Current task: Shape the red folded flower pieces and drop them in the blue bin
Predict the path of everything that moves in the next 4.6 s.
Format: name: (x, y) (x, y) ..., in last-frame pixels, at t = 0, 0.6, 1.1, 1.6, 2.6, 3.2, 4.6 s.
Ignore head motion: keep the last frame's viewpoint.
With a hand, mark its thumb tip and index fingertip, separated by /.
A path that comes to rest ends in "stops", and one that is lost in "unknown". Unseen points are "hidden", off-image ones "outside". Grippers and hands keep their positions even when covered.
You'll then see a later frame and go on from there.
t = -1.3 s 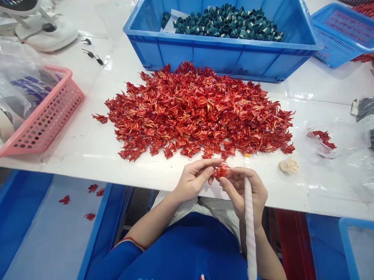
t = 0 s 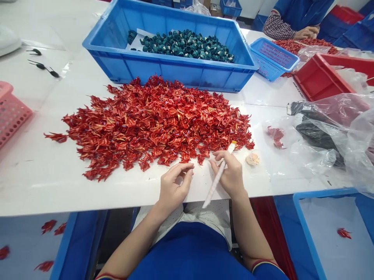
white-handled brush: (219, 176) (236, 203) (236, 209) (226, 209) (226, 205) (218, 177) (208, 212)
red folded flower piece: hidden (195, 170) (195, 176) (190, 183) (192, 164) stops
red folded flower piece: hidden hidden hidden hidden (210, 156) (210, 157) (199, 174)
left hand: (191, 170)/(194, 167) (195, 174)/(195, 159) (194, 176)/(195, 162) (191, 169)/(196, 168) (195, 169)/(190, 172) (196, 172)/(194, 174) (196, 175)/(194, 177)
right hand: (212, 159)/(215, 162) (202, 172)/(217, 177) (200, 178)/(197, 172) (193, 186)/(196, 186) (205, 171)/(207, 175) (212, 162)/(215, 168) (199, 179)/(199, 175)

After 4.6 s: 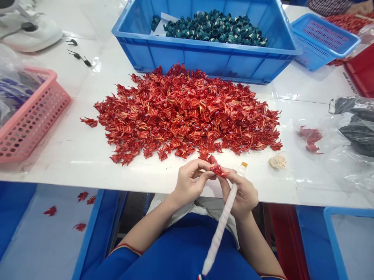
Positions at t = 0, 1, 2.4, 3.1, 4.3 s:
white-handled brush: (227, 212) (241, 215) (359, 217) (335, 169) (267, 212)
right hand: (217, 176)/(219, 172) (217, 176)/(230, 183) (330, 172)/(314, 178) (288, 152)/(291, 168) (226, 170)/(226, 191)

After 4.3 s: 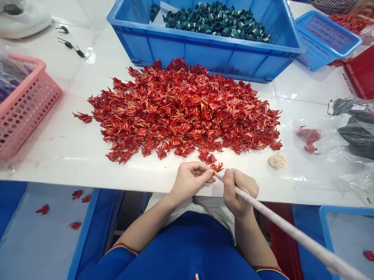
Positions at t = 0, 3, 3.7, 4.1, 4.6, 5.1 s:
white-handled brush: (269, 213) (279, 151) (283, 155) (272, 158) (272, 175) (299, 208)
pale yellow lump: (276, 161) (273, 159) (274, 161) (273, 165) (255, 168) (249, 181)
small clear plastic cup: hidden hidden hidden hidden (255, 170) (248, 181)
left hand: (222, 170)/(214, 174) (148, 170)/(142, 170) (157, 173)/(154, 173) (172, 176)/(172, 178) (237, 185)/(241, 172) (248, 201)/(241, 177)
right hand: (228, 170)/(228, 191) (280, 157)/(280, 162) (280, 158)/(281, 165) (283, 165)/(281, 169) (262, 172)/(262, 172) (254, 184)/(256, 187)

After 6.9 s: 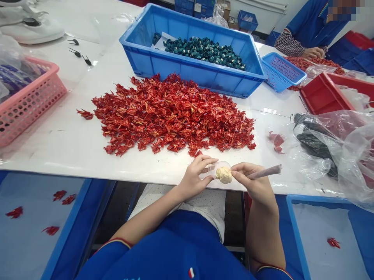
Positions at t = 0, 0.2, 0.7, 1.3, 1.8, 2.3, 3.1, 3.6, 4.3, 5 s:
white-handled brush: (260, 174) (263, 180) (228, 182) (223, 184) (225, 183) (229, 182) (279, 156) (198, 164) (231, 184) (243, 179)
pale yellow lump: (224, 174) (227, 172) (216, 169) (213, 171) (215, 174) (221, 173) (247, 166) (262, 161) stops
small clear plastic cup: (221, 171) (216, 172) (215, 171) (213, 172) (214, 175) (222, 173) hidden hidden hidden hidden
left hand: (217, 175)/(220, 162) (220, 177)/(219, 164) (219, 177)/(218, 165) (215, 176)/(218, 165) (215, 180)/(221, 169) (220, 180)/(225, 167) (203, 168)/(206, 167) (185, 157)/(189, 155) (202, 166)/(207, 159) (204, 158)/(203, 168)
right hand: (229, 172)/(227, 174) (233, 171)/(231, 172) (225, 167)/(220, 168) (218, 173)/(215, 176) (224, 175)/(217, 177) (222, 179)/(227, 162) (262, 157)/(277, 151) (202, 159)/(200, 154) (205, 168)/(205, 160) (207, 166)/(207, 169)

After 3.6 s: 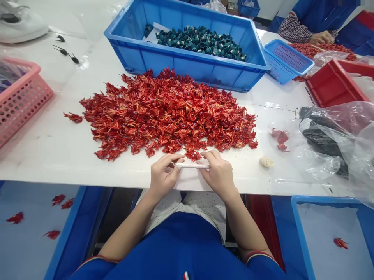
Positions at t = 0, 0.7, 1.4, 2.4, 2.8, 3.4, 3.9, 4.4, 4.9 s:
white-handled brush: (196, 166) (229, 190) (243, 185) (259, 179) (238, 189) (229, 201) (234, 199) (241, 197) (229, 204)
red folded flower piece: hidden (202, 169) (203, 165) (197, 160) (199, 160) (200, 162) (199, 162) (200, 160) (205, 167)
left hand: (181, 160)/(185, 158) (199, 171)/(205, 162) (199, 164)/(200, 173) (196, 159)/(193, 165) (199, 159)/(195, 167) (202, 164)/(198, 170) (200, 161)/(196, 168) (199, 161)/(196, 168) (199, 171)/(201, 172)
right hand: (200, 161)/(198, 155) (202, 172)/(202, 164) (204, 171)/(204, 174) (262, 160)/(228, 153) (214, 165)/(219, 166) (203, 173)/(206, 182) (207, 172)/(210, 180) (217, 171)/(220, 177) (204, 171)/(209, 166)

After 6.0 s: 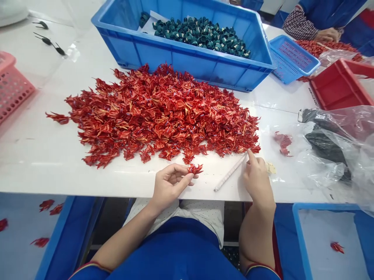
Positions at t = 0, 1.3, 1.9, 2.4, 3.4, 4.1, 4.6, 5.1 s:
white-handled brush: (231, 171) (242, 177) stops
red folded flower piece: (195, 169) (194, 171) (196, 172) (184, 171) (172, 181) stops
red folded flower piece: hidden hidden hidden hidden (195, 176) (194, 169) (195, 170) (192, 169)
left hand: (197, 174)/(188, 176) (193, 174)/(189, 176) (189, 175)/(192, 178) (185, 173)/(180, 179) (193, 175)/(190, 182) (193, 173)/(189, 176) (192, 175)/(192, 177) (189, 173)/(187, 176)
right hand: (248, 164)/(244, 150) (194, 177)/(196, 175) (193, 177)/(208, 168) (204, 159)/(206, 156) (199, 171)/(202, 176) (193, 175)/(197, 171) (193, 177)/(202, 174) (196, 173)/(208, 164)

